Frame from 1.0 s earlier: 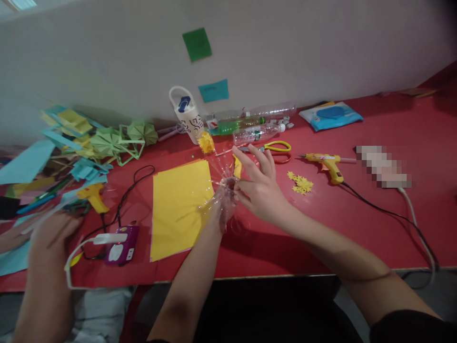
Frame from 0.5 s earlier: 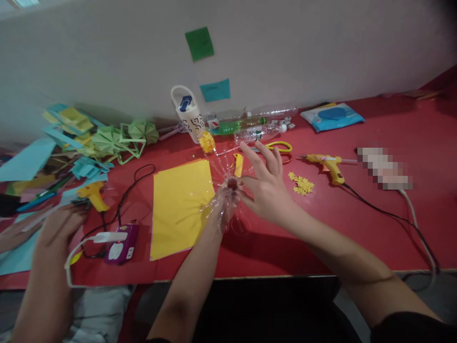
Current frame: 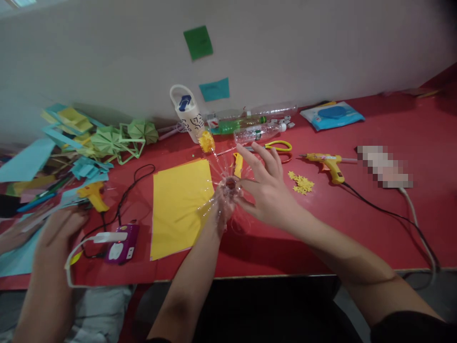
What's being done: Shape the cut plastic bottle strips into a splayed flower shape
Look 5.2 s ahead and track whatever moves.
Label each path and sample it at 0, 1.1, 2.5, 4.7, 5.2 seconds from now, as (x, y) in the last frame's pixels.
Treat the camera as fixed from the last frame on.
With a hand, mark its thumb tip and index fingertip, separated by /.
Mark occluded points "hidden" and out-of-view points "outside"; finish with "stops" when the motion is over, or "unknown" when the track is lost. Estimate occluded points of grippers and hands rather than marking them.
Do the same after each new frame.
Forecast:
right hand: (237, 192)/(240, 193) (239, 191)/(238, 193) (245, 181)/(244, 191) (233, 184)/(231, 186) (233, 183)/(231, 184)

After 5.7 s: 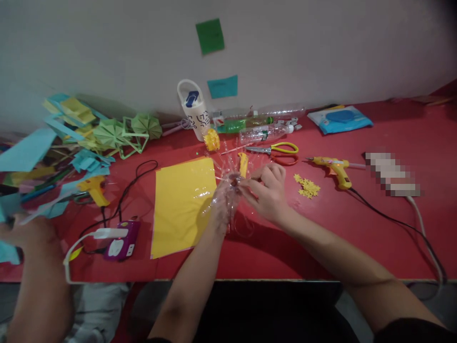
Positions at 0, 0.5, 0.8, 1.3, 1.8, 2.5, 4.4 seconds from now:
left hand: (231, 178)/(233, 168) (232, 179)/(234, 173) (233, 179)/(236, 174) stops
right hand: (241, 182)/(238, 185) (241, 183)/(237, 186) (244, 180)/(241, 186) (243, 181)/(242, 187) (249, 185)/(240, 178) (256, 177)/(256, 184) (256, 186)/(247, 188)

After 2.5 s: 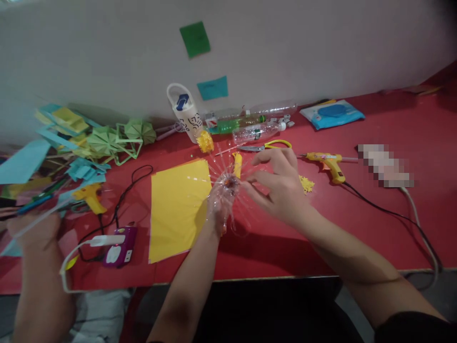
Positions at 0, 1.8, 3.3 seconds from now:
right hand: (245, 177)/(247, 184) (245, 186)/(237, 188) (235, 181)/(236, 187)

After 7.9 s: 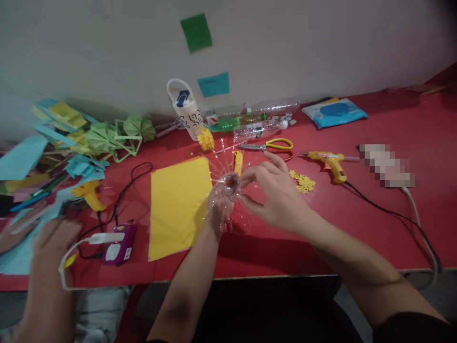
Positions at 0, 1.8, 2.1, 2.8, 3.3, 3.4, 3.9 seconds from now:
clear plastic bottle top cut into strips: (231, 181) (233, 182) (232, 182) (231, 181) (233, 184) (234, 184) (237, 190)
right hand: (242, 189)/(240, 187) (243, 186)/(242, 189) (244, 186)/(241, 187) (268, 164)/(265, 169) (264, 166)/(261, 173) (263, 166)/(261, 173) (253, 169)/(251, 148)

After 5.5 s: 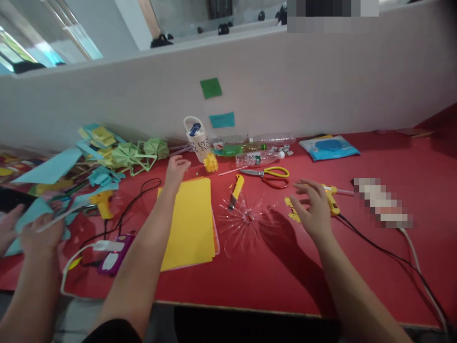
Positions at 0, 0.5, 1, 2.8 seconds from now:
white tumbler with loop handle and blue lid: (199, 141) (198, 141) (181, 158) hidden
left hand: (191, 164)/(184, 157) (202, 144)/(190, 134) (187, 165)/(167, 149) unknown
right hand: (290, 195)/(290, 188) (286, 194)/(285, 190) (287, 195)/(285, 190) outside/(185, 314)

